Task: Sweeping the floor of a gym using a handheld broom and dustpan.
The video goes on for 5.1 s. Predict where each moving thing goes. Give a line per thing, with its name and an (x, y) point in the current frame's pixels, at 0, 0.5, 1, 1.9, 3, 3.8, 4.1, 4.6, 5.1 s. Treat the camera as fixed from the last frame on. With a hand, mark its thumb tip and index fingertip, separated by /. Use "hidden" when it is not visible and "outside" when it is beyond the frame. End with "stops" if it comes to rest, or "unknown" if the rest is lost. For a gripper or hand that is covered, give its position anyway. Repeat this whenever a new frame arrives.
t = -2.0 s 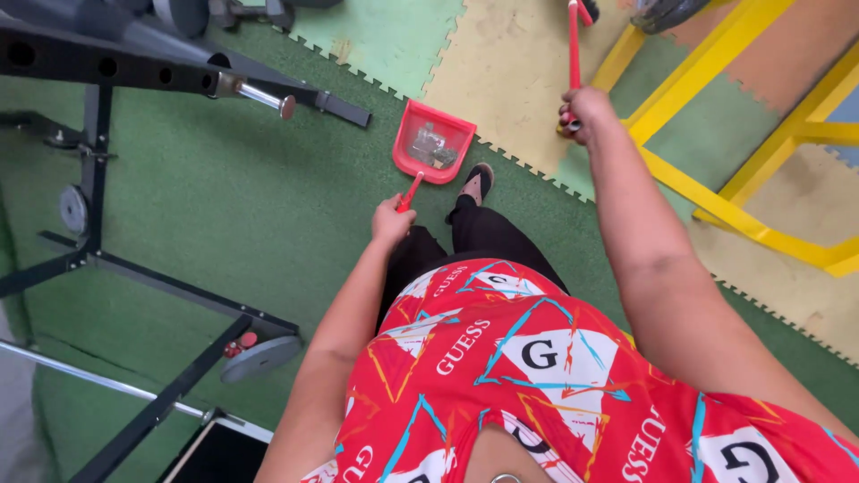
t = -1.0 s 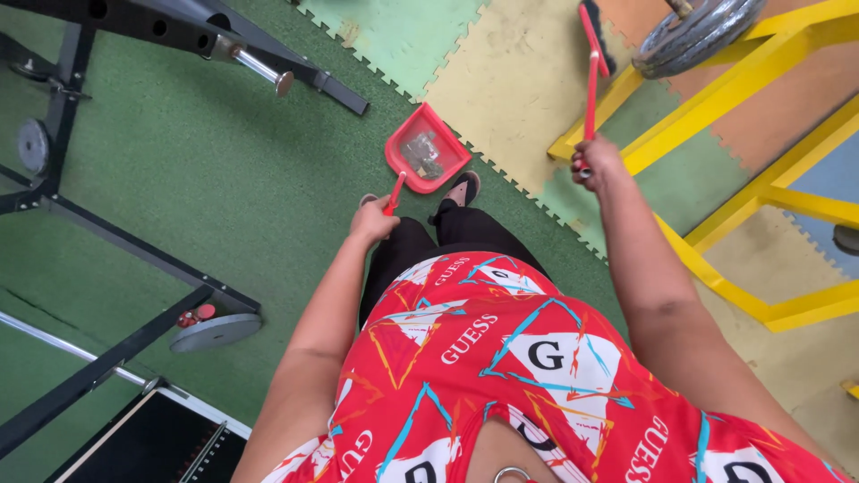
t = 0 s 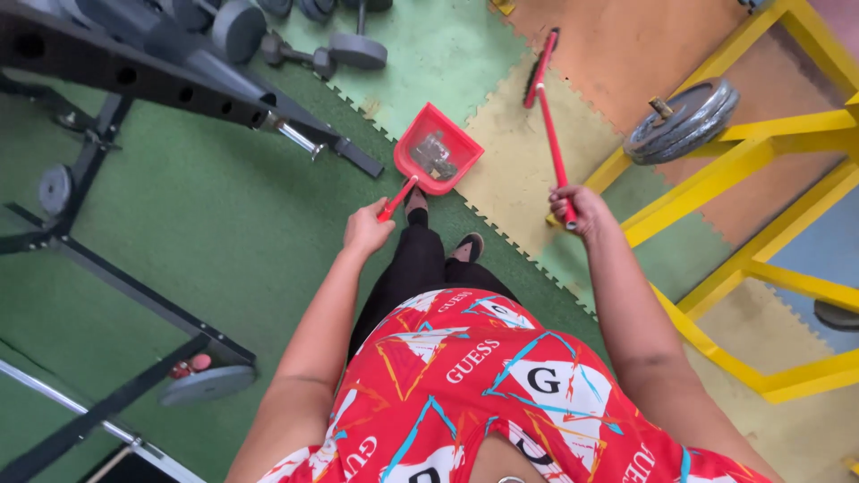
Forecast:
red long-handled dustpan: (435, 153) (410, 114) (406, 105) (410, 59) (391, 87) (403, 100) (426, 98) (457, 88) (538, 31)
red broom with black bristles: (546, 114) (553, 100) (456, 98) (460, 20) outside (527, 52) (573, 86) (507, 82) (695, 40)
left hand: (389, 223)/(383, 197) (379, 153)/(381, 131) (366, 138)/(367, 129) (396, 112)/(394, 107) (400, 133)/(401, 137) (369, 142)/(369, 131) (387, 135)/(386, 131) (419, 108)/(418, 104) (493, 66)/(484, 62)
right hand: (555, 194)/(553, 190) (533, 145)/(533, 148) (494, 147)/(494, 145) (520, 42)/(516, 38) (513, 28)/(515, 25) (554, 118)/(556, 117) (547, 133)/(549, 136) (554, 148)/(548, 134) (661, 85)/(665, 85)

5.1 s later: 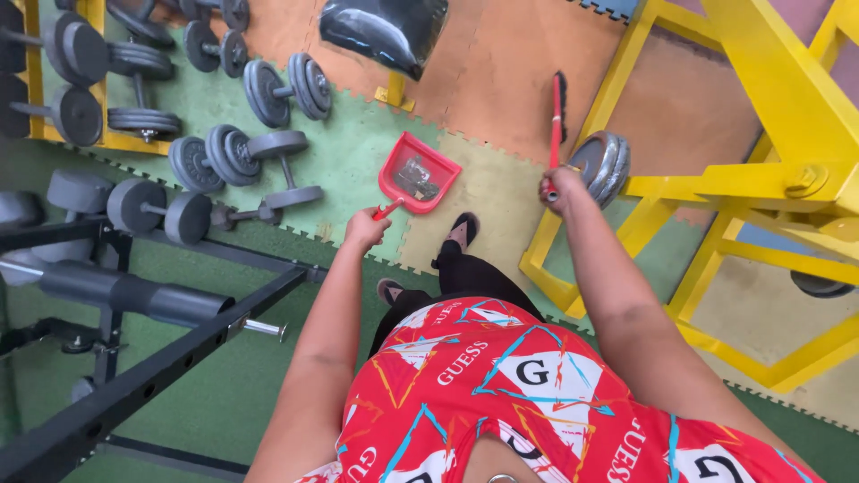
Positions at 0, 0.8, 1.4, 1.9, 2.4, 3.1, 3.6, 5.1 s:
red long-handled dustpan: (417, 174) (464, 108) (450, 83) (467, 41) (472, 28) (462, 38) (457, 46) (470, 57)
red broom with black bristles: (557, 127) (563, 82) (486, 105) (596, 22) (528, 22) (536, 5) outside (525, 85)
left hand: (390, 221)/(383, 214) (429, 154)/(420, 142) (432, 113)/(425, 104) (429, 92)/(426, 86) (449, 74)/(442, 67) (454, 100)/(448, 96) (458, 99)/(450, 103) (426, 90)/(427, 85)
right hand: (545, 171)/(548, 170) (572, 149)/(573, 141) (506, 157)/(506, 150) (576, 82)/(582, 80) (584, 61)/(579, 55) (572, 63)/(573, 62) (521, 19)/(521, 20) (545, 164)/(546, 148)

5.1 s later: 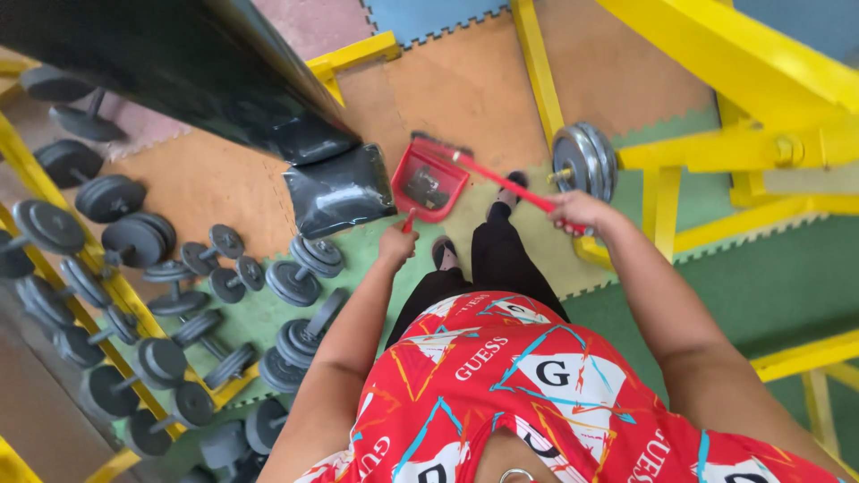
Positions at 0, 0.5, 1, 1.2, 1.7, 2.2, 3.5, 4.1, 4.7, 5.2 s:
red long-handled dustpan: (428, 182) (452, 209) (499, 228) (527, 255) (546, 329) (545, 315) (506, 200) (521, 184) (566, 173) (568, 162)
red broom with black bristles: (485, 172) (505, 200) (569, 332) (617, 398) (571, 382) (591, 401) (553, 335) (557, 290) (573, 267) (585, 293)
left hand: (416, 234)/(412, 225) (431, 241)/(428, 237) (452, 254)/(448, 247) (478, 273)/(473, 261) (516, 334)/(502, 323) (504, 299)/(507, 286) (457, 182)/(464, 175) (468, 154)/(477, 142) (533, 148)/(539, 143) (529, 127)/(535, 123)
right hand: (549, 220)/(538, 202) (498, 274)/(496, 261) (595, 411)/(593, 390) (622, 442)/(621, 449) (543, 398)/(544, 402) (589, 460)/(586, 462) (514, 325)/(513, 330) (548, 355)/(546, 353) (544, 283)/(546, 285) (584, 351)/(582, 358)

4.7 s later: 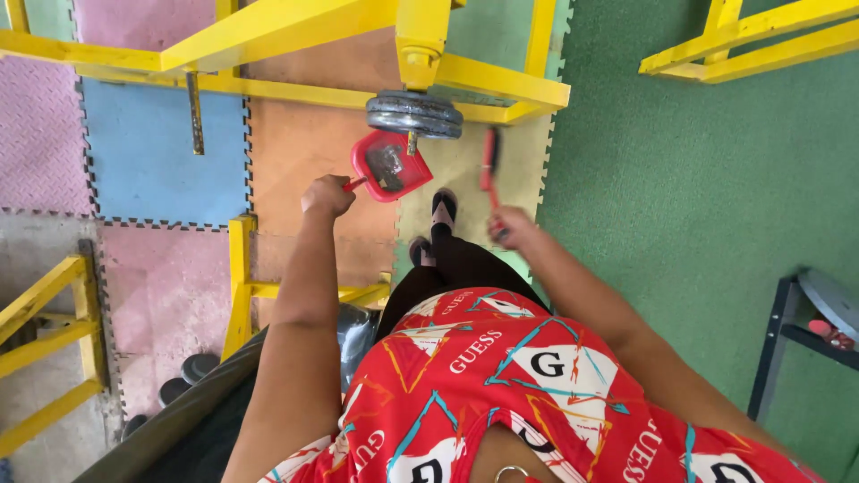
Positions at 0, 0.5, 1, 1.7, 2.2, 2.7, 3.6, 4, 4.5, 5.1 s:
red long-handled dustpan: (388, 166) (379, 159) (315, 151) (247, 143) (231, 141) (274, 152) (365, 185) (438, 197) (455, 201) (567, 223)
red broom with black bristles: (490, 178) (516, 186) (509, 175) (403, 196) (358, 173) (359, 208) (399, 233) (541, 234) (479, 229) (615, 281)
left hand: (349, 194)/(350, 180) (328, 189)/(330, 175) (253, 179)/(253, 164) (187, 163)/(197, 150) (174, 166)/(186, 152) (207, 163)/(221, 150) (314, 193)/(323, 184) (377, 214)/(379, 204) (423, 218)/(423, 210) (528, 211)/(532, 199)
right hand: (492, 213)/(495, 212) (569, 218)/(574, 224) (497, 203)/(500, 200) (425, 241)/(429, 242) (346, 220)/(351, 218) (392, 271)/(390, 263) (416, 302)/(417, 288) (508, 289)/(511, 286) (475, 297)/(479, 280) (553, 335)/(564, 322)

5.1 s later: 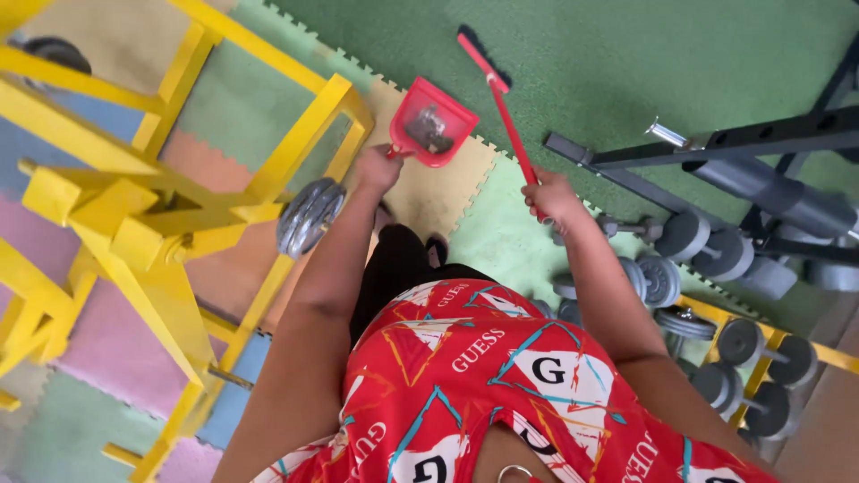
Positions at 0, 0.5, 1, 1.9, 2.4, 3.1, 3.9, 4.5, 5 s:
red long-handled dustpan: (431, 125) (455, 8) outside outside outside outside outside outside outside
red broom with black bristles: (501, 105) (541, 54) (606, 31) outside outside outside outside outside outside
left hand: (401, 158)/(395, 148) (422, 27)/(407, 17) outside outside outside outside outside outside outside
right hand: (524, 191)/(522, 172) (568, 121)/(567, 112) (586, 62)/(587, 65) outside outside outside outside outside outside

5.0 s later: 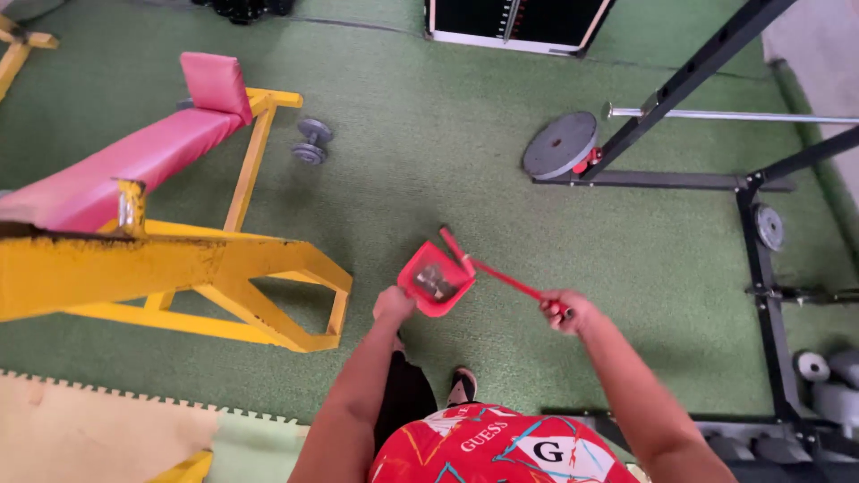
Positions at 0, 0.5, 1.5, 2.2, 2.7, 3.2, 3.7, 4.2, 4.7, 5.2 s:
red long-handled dustpan: (434, 280) (414, 243) (408, 199) (424, 176) (426, 167) (411, 151) (373, 102) (370, 105) (364, 60) (379, 51)
red broom with black bristles: (486, 270) (542, 246) (516, 171) (474, 117) (469, 150) (458, 107) (498, 62) (383, 73) (492, 17) (381, 48)
left hand: (413, 298)/(404, 297) (390, 252)/(382, 249) (383, 211)/(377, 213) (403, 192)/(396, 196) (415, 182)/(405, 188) (382, 172)/(376, 175) (351, 129)/(343, 132) (341, 105)/(338, 111) (343, 69)/(337, 75) (364, 57)/(354, 69)
right hand: (541, 294)/(547, 301) (524, 271)/(527, 276) (506, 197)/(510, 199) (522, 141)/(523, 141) (483, 183)/(488, 182) (505, 124)/(512, 125) (498, 86)/(502, 87) (430, 81)/(436, 81) (496, 40)/(500, 41) (425, 57)/(430, 55)

